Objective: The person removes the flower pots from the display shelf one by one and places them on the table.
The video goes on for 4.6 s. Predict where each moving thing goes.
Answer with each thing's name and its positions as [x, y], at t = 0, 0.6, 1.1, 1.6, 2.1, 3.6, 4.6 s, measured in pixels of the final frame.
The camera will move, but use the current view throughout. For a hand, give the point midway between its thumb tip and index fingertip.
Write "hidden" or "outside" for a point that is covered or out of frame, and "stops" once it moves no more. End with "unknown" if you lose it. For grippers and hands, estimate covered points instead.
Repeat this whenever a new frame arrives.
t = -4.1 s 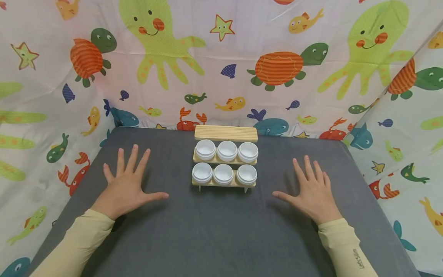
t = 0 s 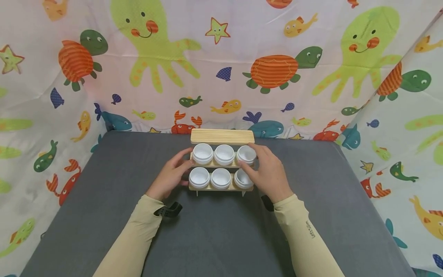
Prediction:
small white flower pot: [246, 155] [259, 158] [269, 160] [269, 164] [267, 170] stops
right hand: [245, 153] [259, 157] [268, 159] [268, 162] [267, 168] stops

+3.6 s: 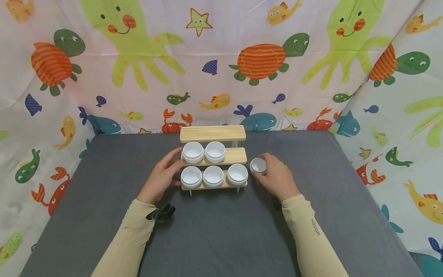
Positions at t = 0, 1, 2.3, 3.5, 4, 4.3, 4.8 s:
small white flower pot: [215, 152] [215, 152] [215, 152] [215, 150] [224, 150] [236, 148] [257, 148]
right hand: [258, 165] [259, 164] [219, 149] [214, 148] [222, 149] [236, 146] [257, 146]

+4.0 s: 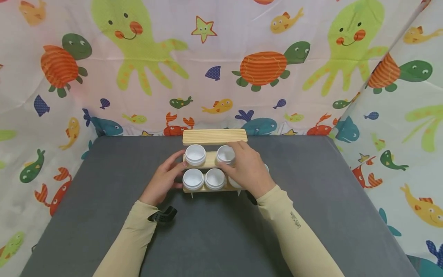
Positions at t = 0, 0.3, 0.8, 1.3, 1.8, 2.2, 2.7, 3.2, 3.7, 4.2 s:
small white flower pot: [226, 155] [238, 153] [258, 153] [274, 159] [281, 163] [281, 165] [279, 166] [278, 168] stops
right hand: [224, 154] [238, 152] [258, 152] [273, 158] [281, 162] [281, 165] [279, 165] [278, 166] stops

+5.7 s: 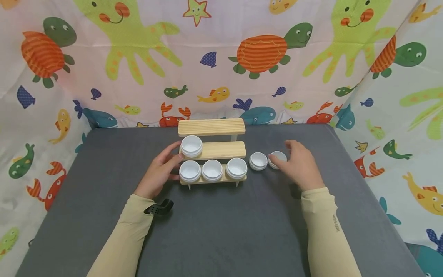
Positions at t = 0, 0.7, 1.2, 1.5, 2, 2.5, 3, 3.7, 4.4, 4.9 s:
small white flower pot: [191, 146] [191, 146] [191, 146] [190, 146] [190, 147] [200, 147] [227, 143] [265, 145] [286, 149] [298, 149]
right hand: [278, 150] [209, 147] [190, 147] [188, 147] [190, 147] [200, 147] [226, 143] [265, 144] [287, 148] [298, 148]

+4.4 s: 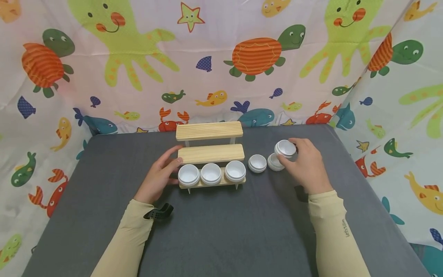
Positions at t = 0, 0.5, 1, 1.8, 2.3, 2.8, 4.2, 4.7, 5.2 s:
small white flower pot: [285, 150] [297, 150] [298, 154] [296, 158] stops
right hand: [286, 149] [297, 149] [297, 152] [296, 155] [295, 156] [295, 157] [282, 148] [249, 160] [236, 169]

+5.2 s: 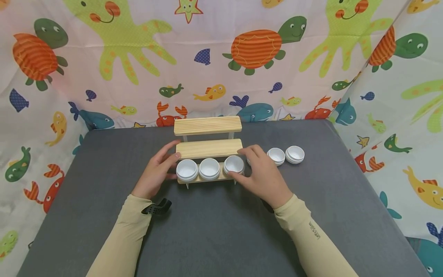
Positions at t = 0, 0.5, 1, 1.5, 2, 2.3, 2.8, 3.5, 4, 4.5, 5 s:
small white flower pot: [234, 166] [234, 166] [234, 166] [234, 167] [243, 170] [252, 173] [258, 175] [261, 176] stops
right hand: [235, 164] [233, 166] [232, 166] [234, 166] [241, 170] [251, 172] [257, 174] [260, 174] stops

